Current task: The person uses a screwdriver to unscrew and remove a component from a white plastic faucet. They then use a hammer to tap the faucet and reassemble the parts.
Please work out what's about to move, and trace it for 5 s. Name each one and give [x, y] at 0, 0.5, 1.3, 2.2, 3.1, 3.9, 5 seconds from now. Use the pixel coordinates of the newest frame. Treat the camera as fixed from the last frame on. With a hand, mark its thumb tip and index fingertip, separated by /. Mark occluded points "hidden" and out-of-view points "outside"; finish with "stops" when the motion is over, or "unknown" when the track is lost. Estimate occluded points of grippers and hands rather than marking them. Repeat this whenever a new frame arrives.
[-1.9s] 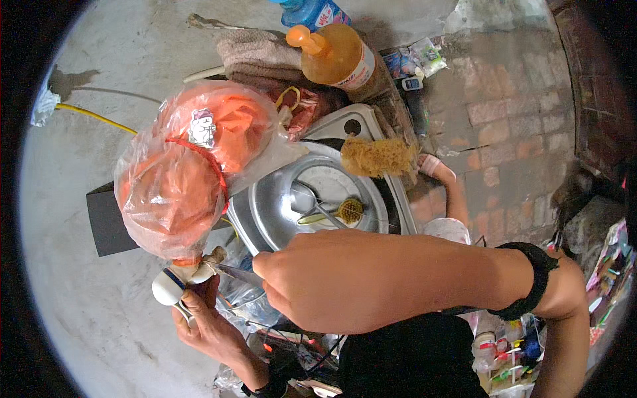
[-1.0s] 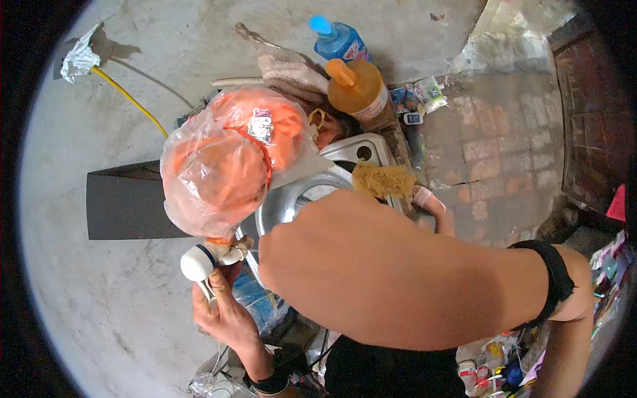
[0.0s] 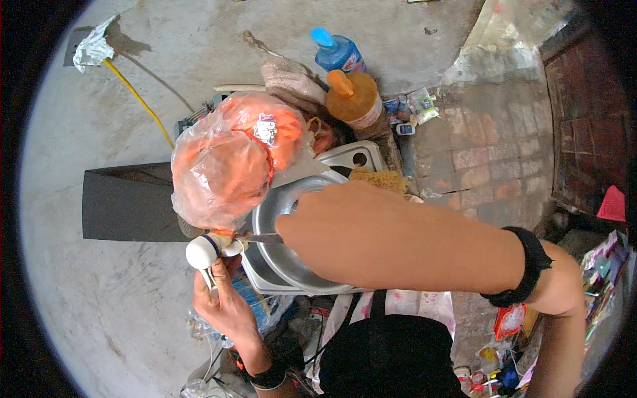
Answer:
knife with gray and green handle: [271, 238] [282, 238] [301, 233] [282, 241] [286, 220] [282, 257] [278, 267]
left hand: [211, 259]/[216, 247] [211, 262]/[215, 251] [204, 272]/[202, 261] [214, 297]/[194, 295] [206, 283]/[199, 277] [205, 277]/[197, 265] [203, 265]/[195, 255]
right hand: [316, 255]/[312, 237] [298, 244]/[321, 241] [318, 234]/[332, 240] [310, 232]/[324, 229] [296, 218]/[329, 216] [292, 260]/[307, 269] [287, 278]/[295, 275]

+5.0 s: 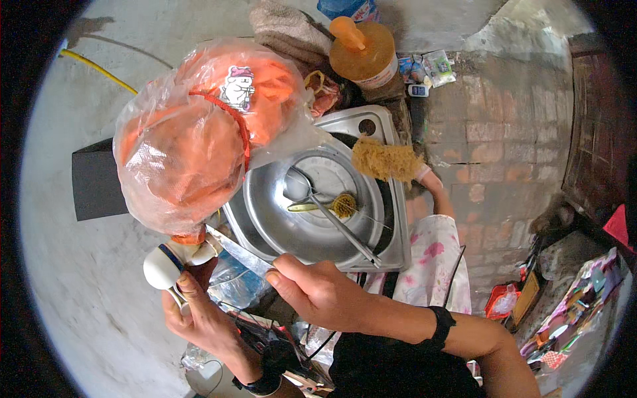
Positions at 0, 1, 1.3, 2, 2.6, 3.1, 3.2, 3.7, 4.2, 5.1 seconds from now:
knife with gray and green handle: [263, 269] [249, 249] [259, 249] [255, 254] [293, 261] [289, 313] [292, 313] [378, 327] [371, 371] [283, 332]
left hand: [177, 273]/[172, 253] [168, 259]/[164, 234] [166, 257]/[161, 232] [165, 254]/[165, 231] [169, 250]/[174, 228] [193, 247]/[197, 228] [197, 245]/[199, 230] [255, 292]/[196, 224] [253, 300]/[185, 228] [232, 288]/[209, 237]
right hand: [273, 284]/[283, 277] [263, 262]/[270, 262] [261, 257]/[271, 254] [261, 266]/[272, 261] [294, 273]/[300, 266] [278, 308]/[296, 323] [282, 308]/[288, 310] [391, 323]/[347, 290] [332, 357]/[304, 338] [277, 319]/[240, 310]

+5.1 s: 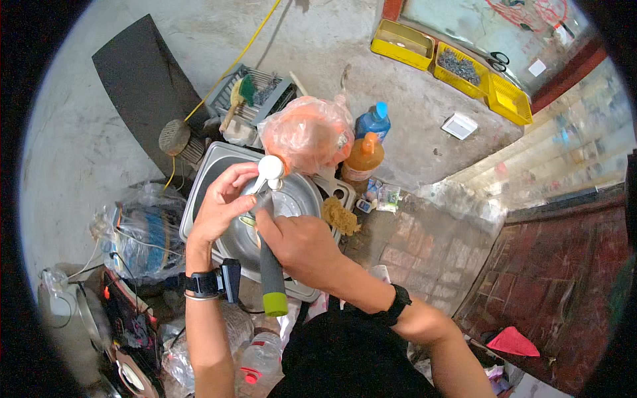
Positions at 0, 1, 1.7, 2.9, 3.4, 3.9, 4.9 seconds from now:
knife with gray and green handle: [269, 249] [325, 230] [334, 164] [315, 239] [298, 238] [302, 243] [279, 242]
left hand: [257, 202]/[258, 169] [253, 195]/[254, 160] [249, 192]/[253, 159] [246, 192]/[249, 160] [248, 190]/[252, 158] stops
right hand: [266, 240]/[259, 213] [302, 230]/[299, 208] [306, 174]/[300, 177] [295, 227]/[291, 213] [283, 226]/[278, 202] [286, 228]/[282, 207] [275, 235]/[274, 208]

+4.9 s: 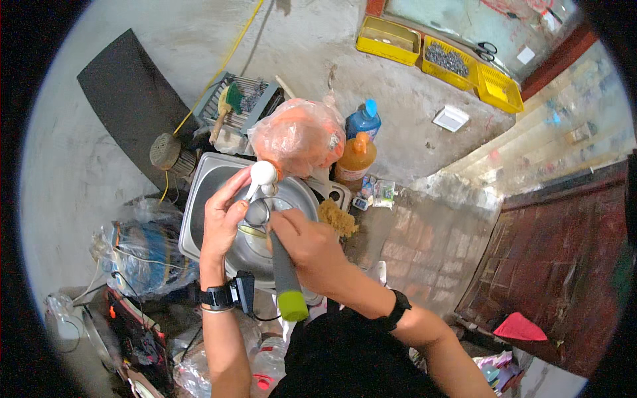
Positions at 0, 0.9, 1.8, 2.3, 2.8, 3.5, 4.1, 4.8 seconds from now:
knife with gray and green handle: [280, 253] [303, 243] [332, 235] [335, 199] [324, 187] [318, 181] [330, 216] [318, 241]
left hand: [249, 202]/[249, 169] [271, 202]/[269, 160] [269, 197]/[273, 154] [263, 196]/[263, 153] [261, 199]/[259, 157] [260, 201]/[257, 159] [263, 202]/[264, 158] [264, 211]/[265, 151]
right hand: [275, 246]/[272, 219] [285, 222]/[278, 208] [309, 211]/[303, 202] [307, 198]/[300, 189] [298, 199]/[291, 190] [297, 198]/[287, 189] [304, 212]/[291, 207] [296, 217]/[287, 210]

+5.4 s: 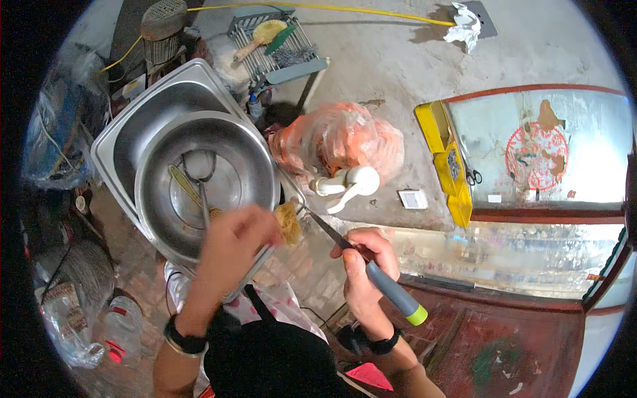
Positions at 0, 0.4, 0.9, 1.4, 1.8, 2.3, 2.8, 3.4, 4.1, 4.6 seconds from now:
knife with gray and green handle: [368, 265] [316, 279] [319, 240] [285, 211] [309, 216] [310, 224] [240, 211] [262, 195] [193, 137] [277, 153]
left hand: [273, 218]/[277, 226] [293, 246]/[304, 248] [321, 238]/[325, 246] [299, 226]/[297, 226] [304, 227]/[301, 224] [322, 248]/[318, 234] [247, 218]/[253, 211] [244, 215]/[231, 208] [295, 182]/[279, 174] [314, 199]/[302, 192]
right hand: [343, 252]/[351, 235] [291, 288]/[305, 254] [348, 220]/[377, 158] [344, 217]/[362, 171] [333, 218]/[355, 168] [338, 208]/[354, 166] [334, 209]/[352, 169] [317, 226]/[346, 188] [309, 244]/[334, 190] [308, 215]/[328, 179]

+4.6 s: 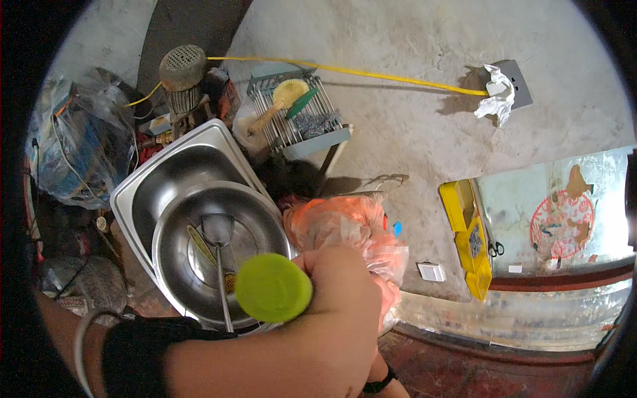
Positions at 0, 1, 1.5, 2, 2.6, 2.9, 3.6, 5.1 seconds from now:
knife with gray and green handle: [276, 287] hidden hidden [142, 250] [152, 282] [217, 273] [176, 247] [344, 326]
right hand: [311, 320]/[333, 288] [310, 333]/[340, 282] [321, 301]/[341, 277] [321, 323]/[347, 273] [315, 330]/[340, 279] [311, 331]/[339, 279] [309, 325]/[336, 274] [313, 322]/[343, 282]

